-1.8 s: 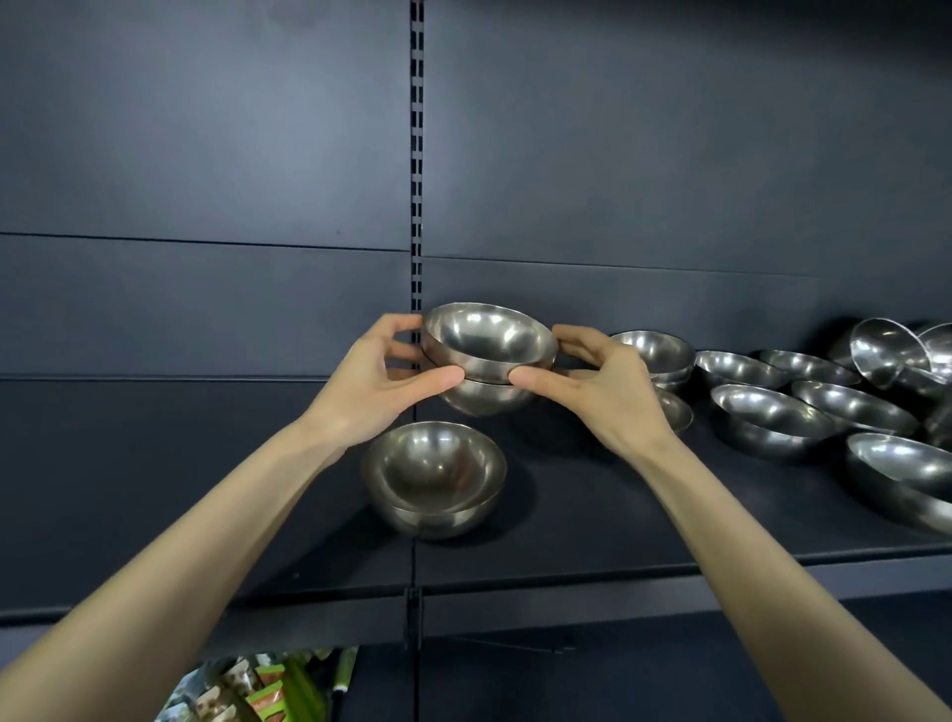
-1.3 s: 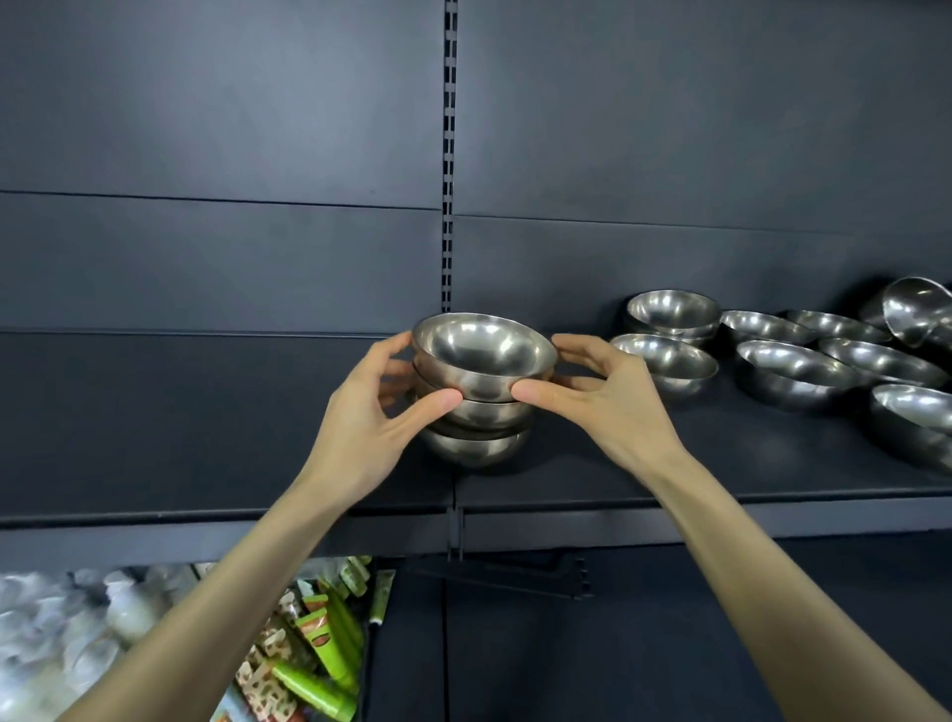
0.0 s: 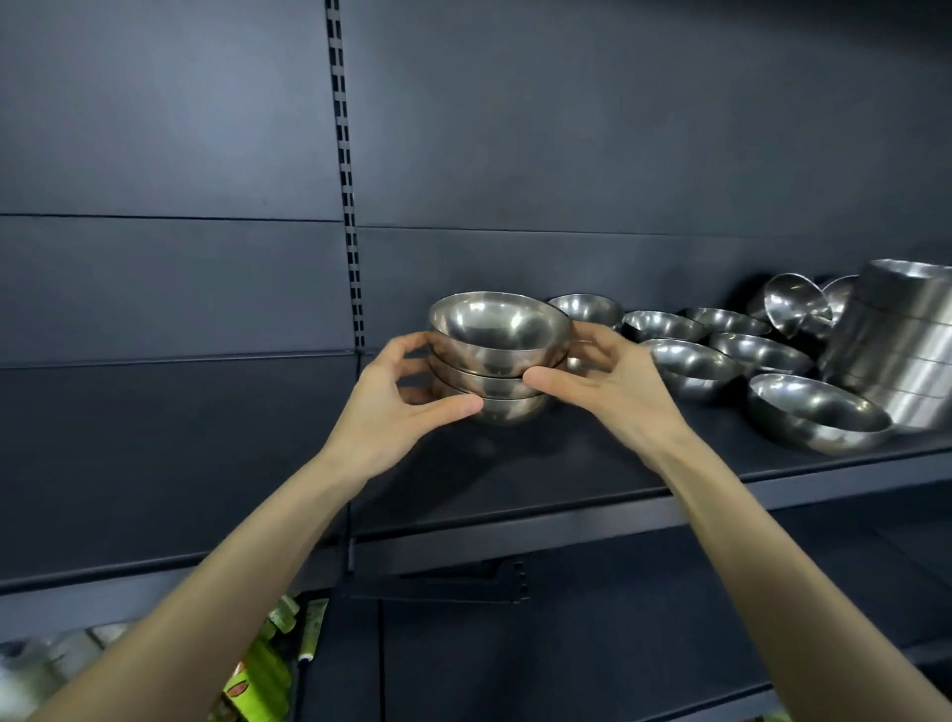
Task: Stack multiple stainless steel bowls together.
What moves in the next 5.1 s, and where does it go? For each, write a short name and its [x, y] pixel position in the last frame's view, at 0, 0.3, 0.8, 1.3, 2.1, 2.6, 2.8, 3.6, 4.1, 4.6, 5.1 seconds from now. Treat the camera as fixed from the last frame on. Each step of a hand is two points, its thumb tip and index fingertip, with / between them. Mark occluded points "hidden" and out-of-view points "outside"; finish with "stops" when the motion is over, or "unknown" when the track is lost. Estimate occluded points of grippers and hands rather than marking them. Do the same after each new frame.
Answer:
pair of nested small steel bowls: [498, 342] [585, 307] [593, 316] [580, 325] [580, 327] [579, 327] [580, 327] [606, 240] [597, 253] [592, 267] [592, 267]
small steel bowl: [498, 400] [573, 362] [576, 367] [567, 374] [569, 373] [572, 373] [573, 372] [598, 284] [591, 293] [587, 306] [586, 302]
small steel bowl: [577, 368] [577, 368] [577, 368] [577, 368] [580, 389] [580, 390] [581, 389] [603, 303] [595, 307] [590, 319] [588, 316]
left hand: [476, 403]/[444, 337] [565, 357]/[532, 315] [574, 362]/[554, 329] [562, 372]/[549, 342] [557, 366]/[533, 332] [555, 366]/[544, 334] [556, 366]/[548, 336] [586, 277]/[568, 246] [585, 286]/[571, 263] [580, 301]/[569, 276] [579, 296]/[566, 282]
right hand: [529, 379]/[543, 326] [620, 336]/[619, 291] [610, 343]/[621, 307] [600, 352]/[605, 318] [601, 341]/[623, 311] [597, 350]/[605, 330] [602, 348]/[605, 331] [626, 256]/[634, 248] [613, 269]/[618, 254] [609, 282]/[614, 265] [610, 278]/[615, 267]

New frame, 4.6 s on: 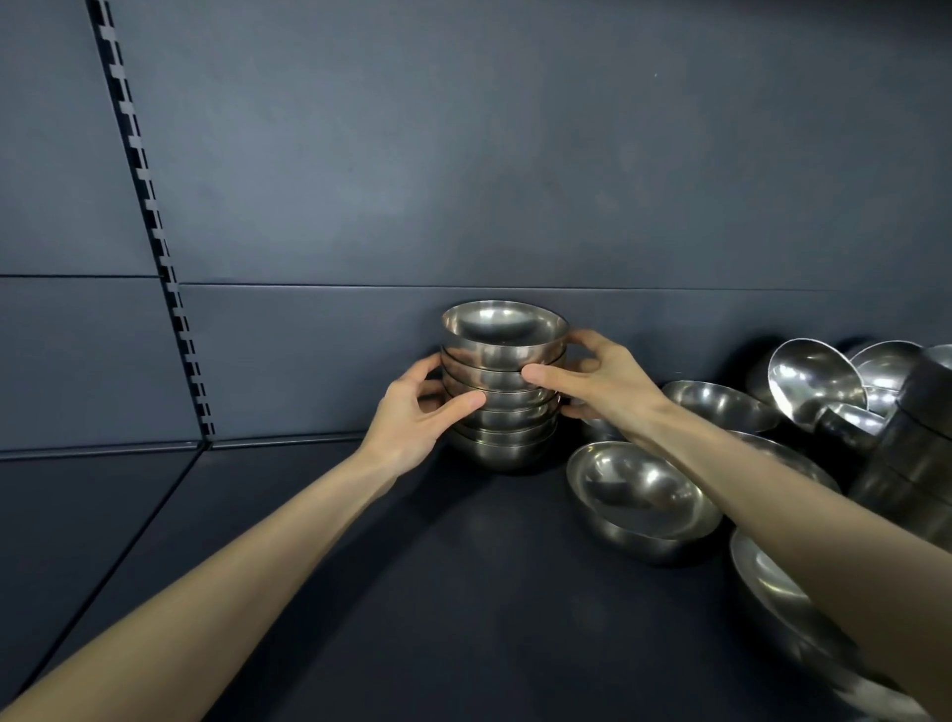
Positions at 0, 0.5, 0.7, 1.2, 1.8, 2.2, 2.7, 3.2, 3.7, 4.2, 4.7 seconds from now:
small steel bowl: [788, 610] [788, 610] [788, 610] [788, 610] [788, 610] [788, 610] [788, 610] [788, 610] [788, 610] [876, 632] [668, 443]
left hand: [483, 392]/[468, 356] [483, 385]/[473, 360] [482, 387]/[474, 367] [484, 387]/[473, 356] [481, 387]/[470, 362] [479, 387]/[457, 360] [499, 385]/[484, 332] [706, 583]/[675, 488] [824, 717]/[756, 563] outside/[827, 601] [650, 516]/[589, 412]
right hand: [521, 368]/[542, 336] [525, 362]/[545, 339] [524, 362]/[544, 338] [521, 362]/[540, 338] [521, 365]/[543, 339] [524, 359]/[544, 337] [596, 388]/[620, 323] [855, 576]/[840, 481] outside/[947, 622] outside [779, 504]/[794, 430]

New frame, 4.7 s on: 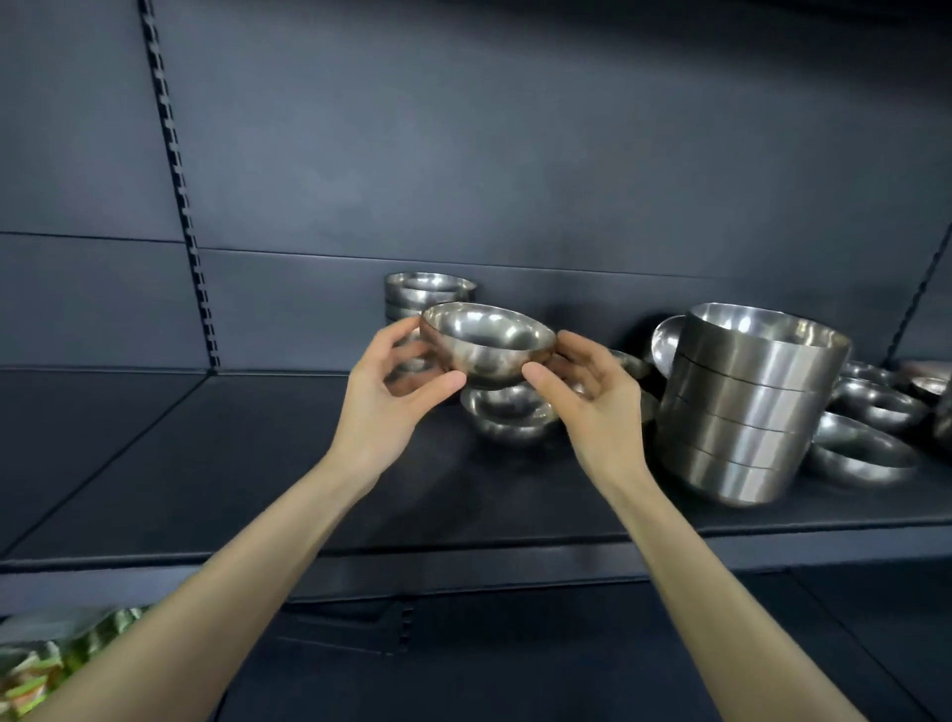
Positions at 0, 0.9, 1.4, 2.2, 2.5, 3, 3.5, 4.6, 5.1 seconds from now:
pair of nested small steel bowls: [428, 293] [428, 293] [428, 293] [428, 293] [428, 293] [428, 293] [429, 308] [264, 307] [250, 306]
small steel bowl: [409, 335] [409, 335] [409, 335] [409, 335] [409, 335] [409, 335] [428, 334] [266, 336] [252, 336]
small steel bowl: [414, 353] [414, 353] [414, 353] [414, 353] [414, 353] [414, 353] [427, 349] [266, 353] [251, 354]
pair of nested small steel bowls: [416, 378] [416, 378] [416, 378] [416, 378] [416, 378] [416, 378] [430, 376] [273, 381] [259, 381]
small steel bowl: [486, 342] [433, 260] [430, 274] [430, 273] [429, 273] [430, 272] [432, 274] [265, 269] [248, 268]
left hand: [459, 377]/[429, 315] [408, 276]/[394, 255] [403, 285]/[394, 273] [402, 285]/[393, 272] [403, 287]/[396, 275] [416, 335]/[384, 299] [420, 373]/[395, 327] [248, 372]/[235, 321] [226, 372]/[217, 325]
right hand: [525, 367]/[552, 331] [457, 272]/[472, 254] [456, 283]/[469, 266] [457, 287]/[470, 271] [457, 285]/[472, 269] [452, 305]/[481, 274] [441, 329]/[462, 300] [269, 327]/[307, 295] [250, 326]/[289, 295]

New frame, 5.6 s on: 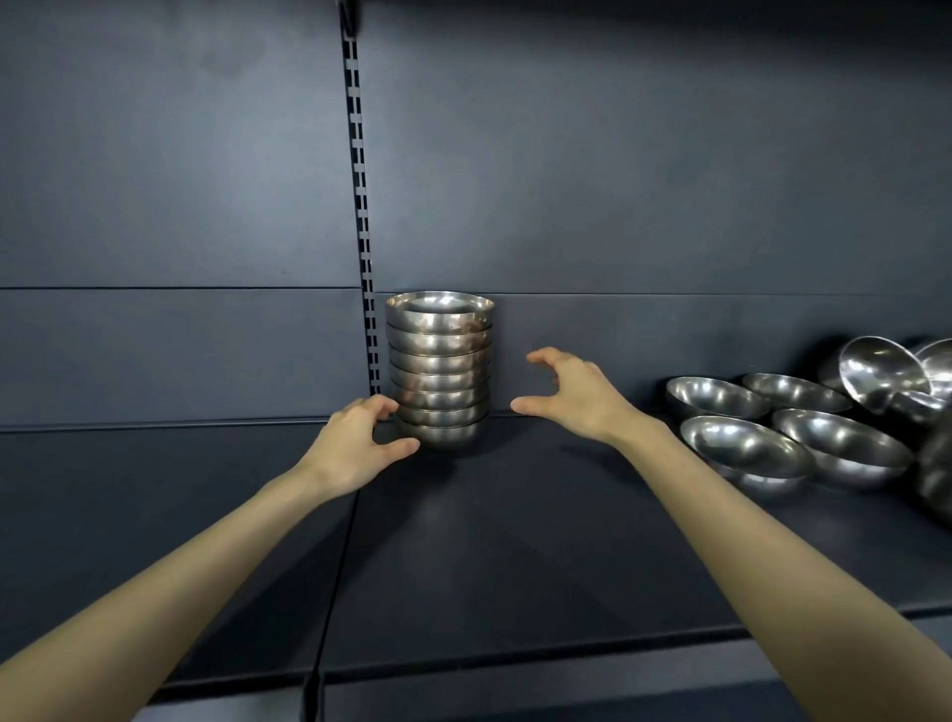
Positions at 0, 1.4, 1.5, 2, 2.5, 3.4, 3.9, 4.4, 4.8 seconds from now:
stack of four large steel bowls: [937, 469] [937, 469] [937, 469] [940, 435] outside [632, 472] [558, 417] [562, 398] [565, 397]
left hand: [418, 441]/[399, 403] outside outside outside outside [779, 514]/[609, 396] [599, 426]/[516, 362] [582, 396]/[515, 337] [565, 403]/[511, 358]
right hand: [511, 403]/[526, 354] outside outside outside outside [748, 660]/[698, 460] [589, 518]/[606, 407] [566, 479]/[609, 389] [600, 488]/[633, 416]

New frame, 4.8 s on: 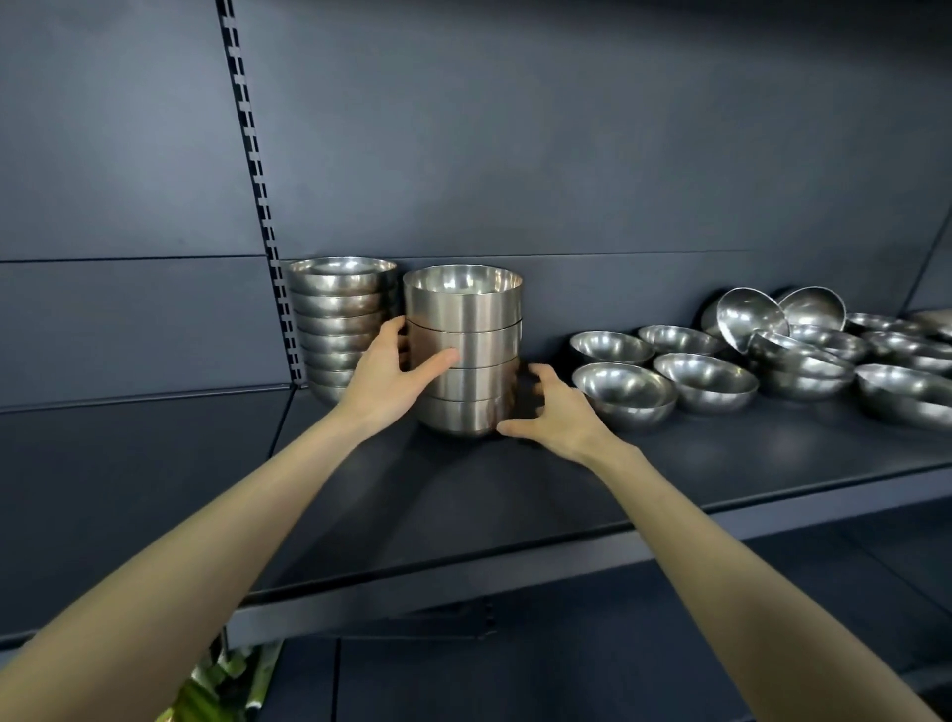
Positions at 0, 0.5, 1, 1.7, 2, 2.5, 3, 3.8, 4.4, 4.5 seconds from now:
stack of four large steel bowls: [464, 350] [438, 350] stops
small steel bowl: [625, 395] [625, 395] [625, 395] [625, 395] [630, 392] [668, 351] [710, 350] [708, 366] [714, 352] [726, 338]
small steel bowl: [705, 381] [705, 381] [705, 381] [705, 381] [705, 381] [705, 381] [705, 381] [702, 401] [707, 389] [716, 375]
left hand: [455, 352]/[411, 315] [533, 395]/[508, 352] [702, 478]/[655, 417] [635, 434]/[561, 375] [649, 429]/[588, 379] [688, 386]/[624, 340] [709, 386]/[679, 346] [706, 396]/[705, 365] [710, 387]/[694, 362] [722, 374]/[714, 345]
right hand: [495, 429]/[529, 365] [618, 417]/[617, 361] [797, 455]/[772, 391] [678, 413]/[663, 373] [669, 409]/[653, 370] [706, 366]/[707, 324] [746, 369]/[749, 333] [739, 387]/[740, 352] [747, 378]/[747, 347] [759, 364]/[755, 336]

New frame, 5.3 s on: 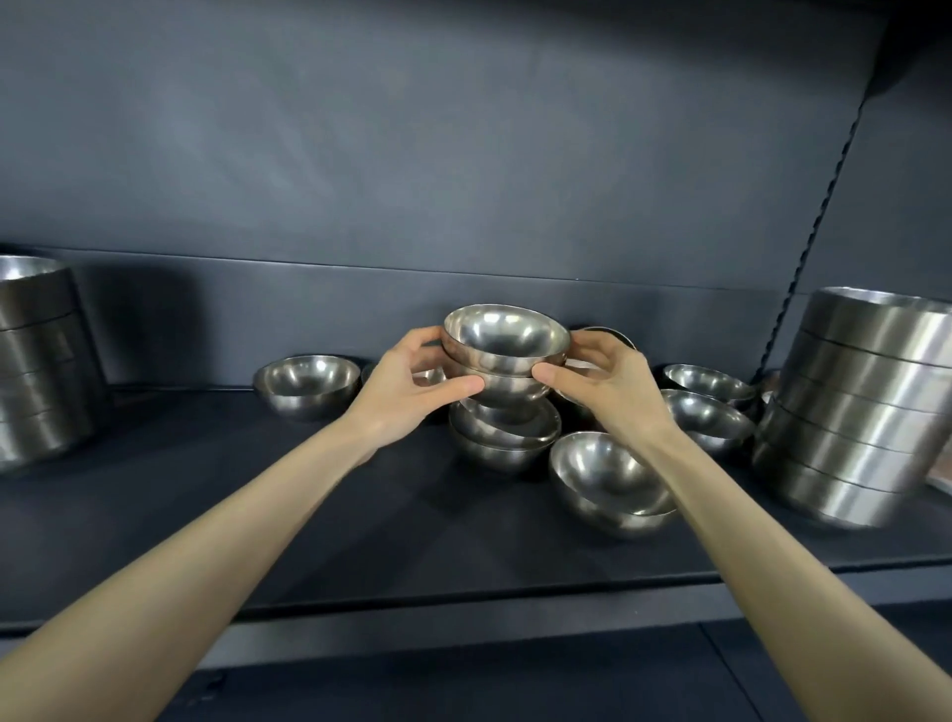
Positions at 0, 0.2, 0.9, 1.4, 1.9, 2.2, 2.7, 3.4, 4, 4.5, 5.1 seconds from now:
small steel bowl: [506, 339] [508, 353] [510, 373] stops
small steel bowl: [504, 384] [514, 397] [521, 416] stops
small steel bowl: [507, 420] [507, 420] [509, 434] stops
left hand: [479, 381]/[463, 339] [483, 396]/[466, 349] [486, 418]/[476, 381] [486, 419]/[473, 381] [485, 425]/[474, 379] [484, 423]/[473, 389] [484, 424]/[471, 389] [483, 426]/[469, 393] [485, 442]/[469, 396] stops
right hand: [536, 373]/[557, 341] [539, 386]/[559, 353] [539, 404]/[566, 357] [538, 404]/[566, 356] [540, 412]/[565, 358] [538, 408]/[565, 358] [537, 408]/[561, 365] [539, 407]/[559, 365] [532, 430]/[547, 374] [532, 429]/[544, 387] [533, 430]/[541, 390]

